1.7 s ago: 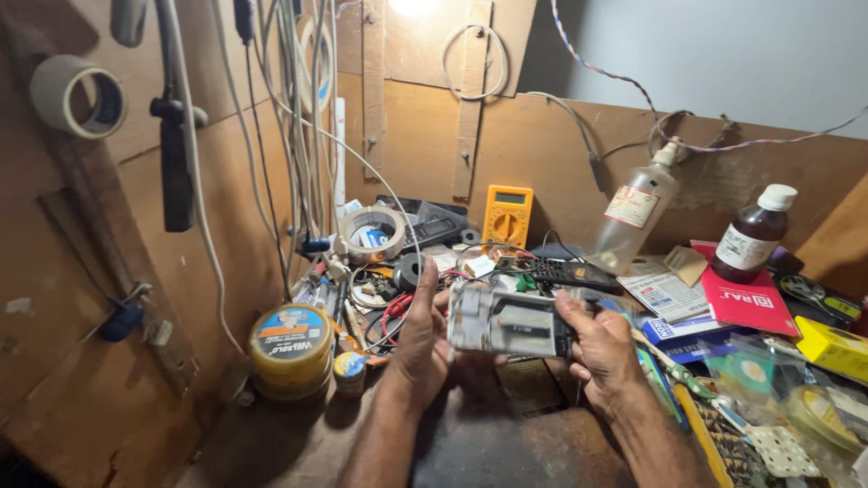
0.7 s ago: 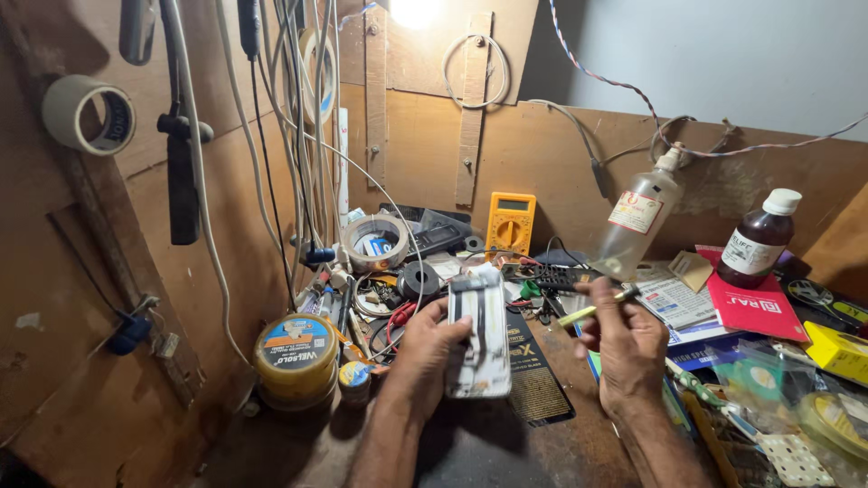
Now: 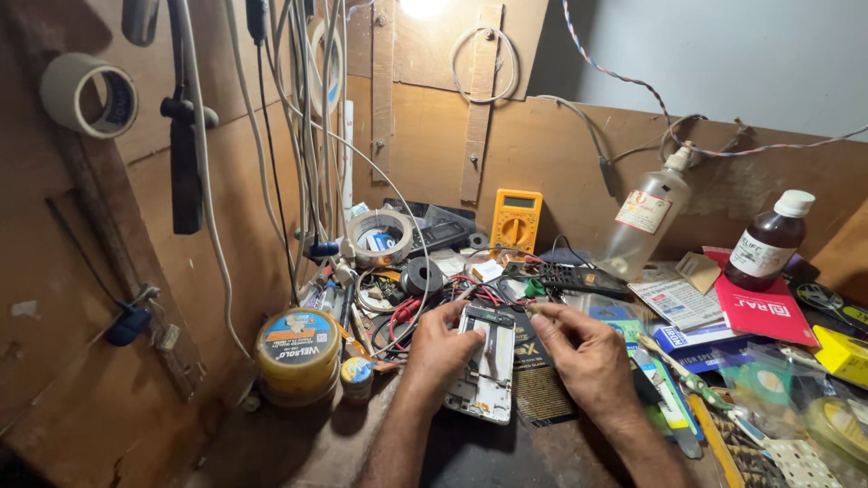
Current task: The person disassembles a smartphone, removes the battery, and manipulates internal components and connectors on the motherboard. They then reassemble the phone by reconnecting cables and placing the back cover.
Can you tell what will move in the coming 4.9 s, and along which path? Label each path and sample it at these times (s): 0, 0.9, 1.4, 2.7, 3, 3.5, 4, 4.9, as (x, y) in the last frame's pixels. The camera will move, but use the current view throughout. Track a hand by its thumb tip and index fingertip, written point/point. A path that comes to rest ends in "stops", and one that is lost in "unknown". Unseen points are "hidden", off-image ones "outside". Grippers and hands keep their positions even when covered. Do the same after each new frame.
thin yellow-green screwdriver: (542, 321) (527, 345) (525, 340) hidden hidden (551, 317) (554, 328) (539, 348)
left hand: (481, 333)/(467, 305) (483, 337)/(489, 315) (483, 333)/(474, 304) (487, 334)/(484, 305) (487, 335)/(488, 306) (486, 334)/(485, 300) (489, 333)/(478, 294) (474, 336)/(466, 302)
right hand: (537, 323)/(535, 306) (518, 348)/(516, 333) (516, 336)/(512, 320) (496, 342)/(492, 324) (497, 341)/(493, 324) (540, 308)/(543, 303) (539, 321)/(550, 322) (528, 347)/(540, 343)

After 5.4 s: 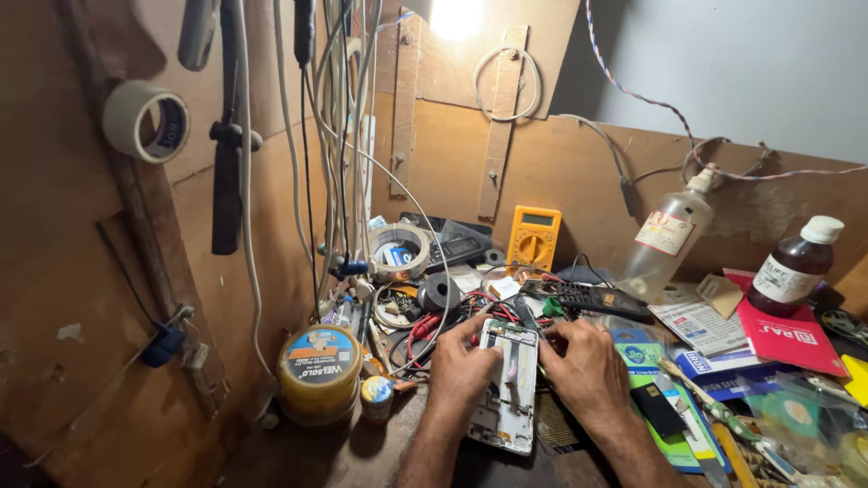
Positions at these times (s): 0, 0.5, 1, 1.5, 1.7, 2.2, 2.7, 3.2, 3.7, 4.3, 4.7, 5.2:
left hand: (495, 352)/(483, 317) (499, 351)/(489, 318) (498, 354)/(487, 317) (499, 352)/(488, 315) (499, 352)/(486, 316) (500, 353)/(484, 318) (495, 357)/(485, 317) (503, 359)/(497, 323) (506, 355)/(500, 322) (509, 358)/(504, 324) stops
right hand: (537, 340)/(552, 337) (552, 333)/(560, 347) (568, 325)/(571, 337) (570, 330)/(576, 341) (570, 331)/(576, 343) (564, 336)/(572, 352) (561, 325)/(565, 326) (528, 329)/(523, 325) stops

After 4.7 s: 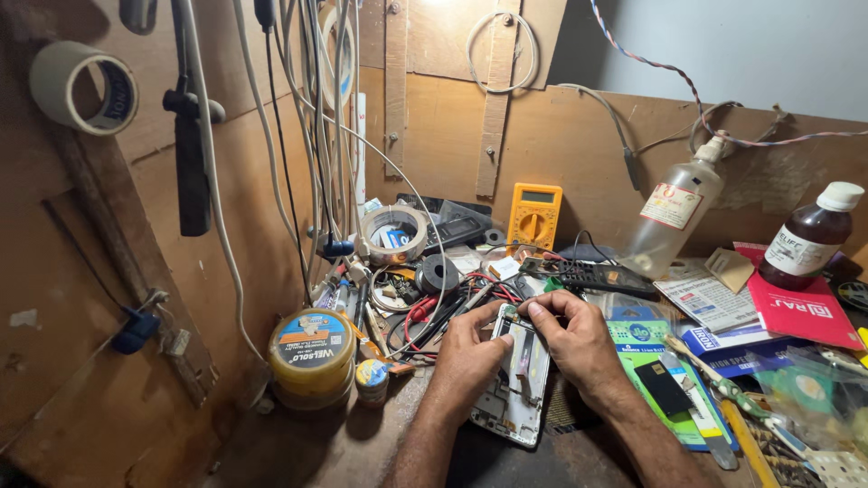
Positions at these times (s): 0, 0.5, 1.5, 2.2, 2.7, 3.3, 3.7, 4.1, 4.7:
left hand: (511, 340)/(506, 305) (512, 341)/(508, 305) (504, 323)/(507, 316) stops
right hand: (529, 307)/(521, 311) (531, 307)/(523, 310) (527, 311)/(523, 316) (547, 302)/(535, 305) (533, 312)/(527, 313) (526, 319)/(522, 319) stops

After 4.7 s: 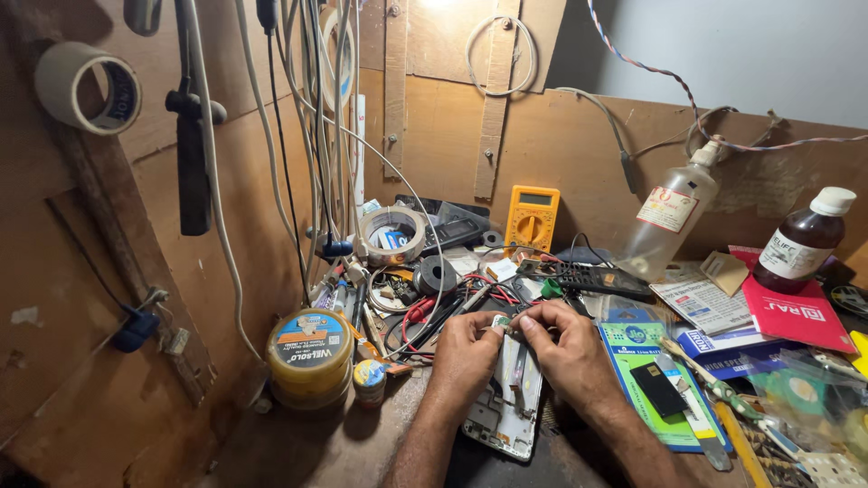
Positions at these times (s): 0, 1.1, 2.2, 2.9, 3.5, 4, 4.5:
right hand: (525, 321)/(520, 326) (534, 321)/(532, 315) (528, 329)/(530, 317) (532, 317)/(534, 313) (517, 320)/(519, 320) stops

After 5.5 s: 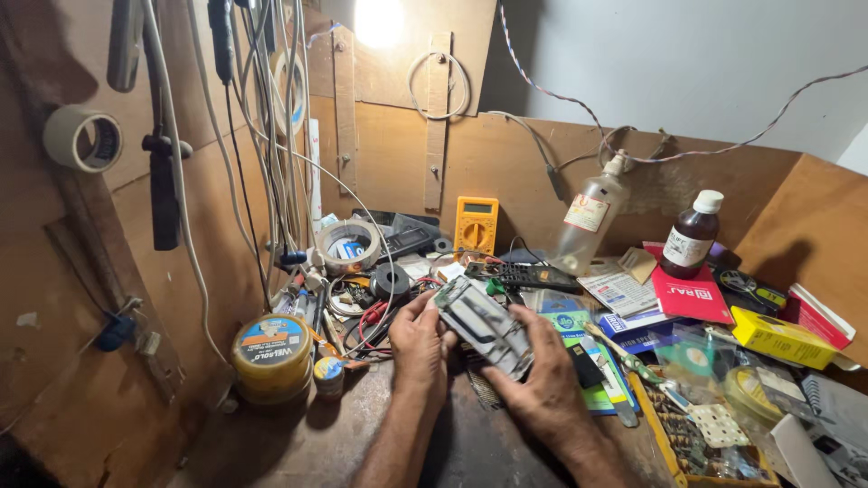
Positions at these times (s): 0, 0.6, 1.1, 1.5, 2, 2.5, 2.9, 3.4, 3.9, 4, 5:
opened white smartphone chassis: (484, 327) (492, 324) (467, 318) (469, 320) (478, 319) (479, 318) (479, 317) (477, 323) stops
left hand: (432, 289)/(438, 281) (438, 306)/(451, 301) (437, 307)/(452, 300) (438, 308)/(451, 304) (438, 306)/(453, 299) (440, 308)/(452, 299) (442, 309)/(454, 303) (442, 309)/(454, 305) stops
right hand: (486, 373)/(516, 308) (506, 342)/(521, 300) (456, 305)/(454, 303) (462, 312)/(461, 309) (483, 298)/(481, 293) (457, 320)/(469, 300) (464, 315)/(463, 308) (462, 320)/(459, 314) (465, 318)/(463, 316) stops

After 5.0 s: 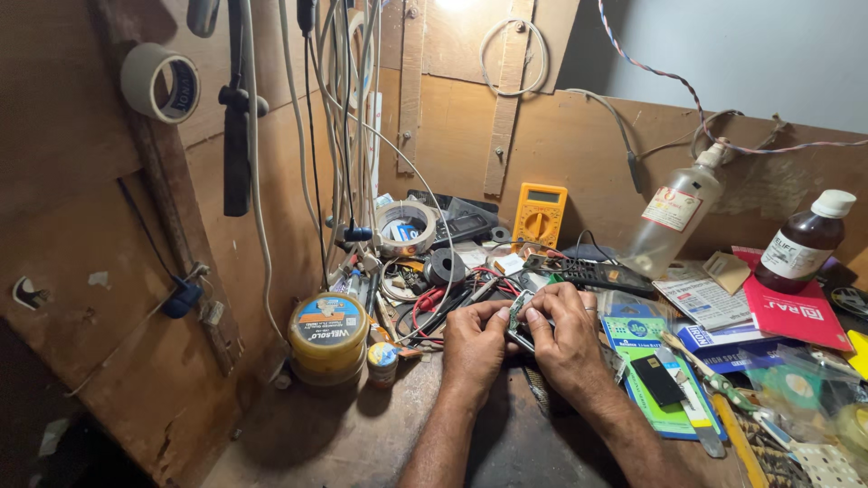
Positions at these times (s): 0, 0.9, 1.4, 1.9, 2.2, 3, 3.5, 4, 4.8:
opened white smartphone chassis: (540, 328) (537, 306) (549, 303) (550, 303) (548, 303) (582, 282) (555, 296) (544, 267) (559, 298)
left hand: (507, 308)/(519, 306) (483, 296)/(489, 280) (494, 297)/(491, 300) (495, 303)/(496, 306) (495, 305)/(492, 290) (507, 320)/(518, 305) (507, 292)/(502, 273) (504, 301)/(500, 285) (546, 315)/(545, 298)
right hand: (530, 313)/(527, 316) (543, 345)/(560, 278) (565, 339)/(572, 274) (564, 339)/(568, 279) (559, 339)/(568, 277) (581, 319)/(615, 262) (560, 335)/(579, 270) (587, 289)/(611, 259) (599, 287)/(589, 270)

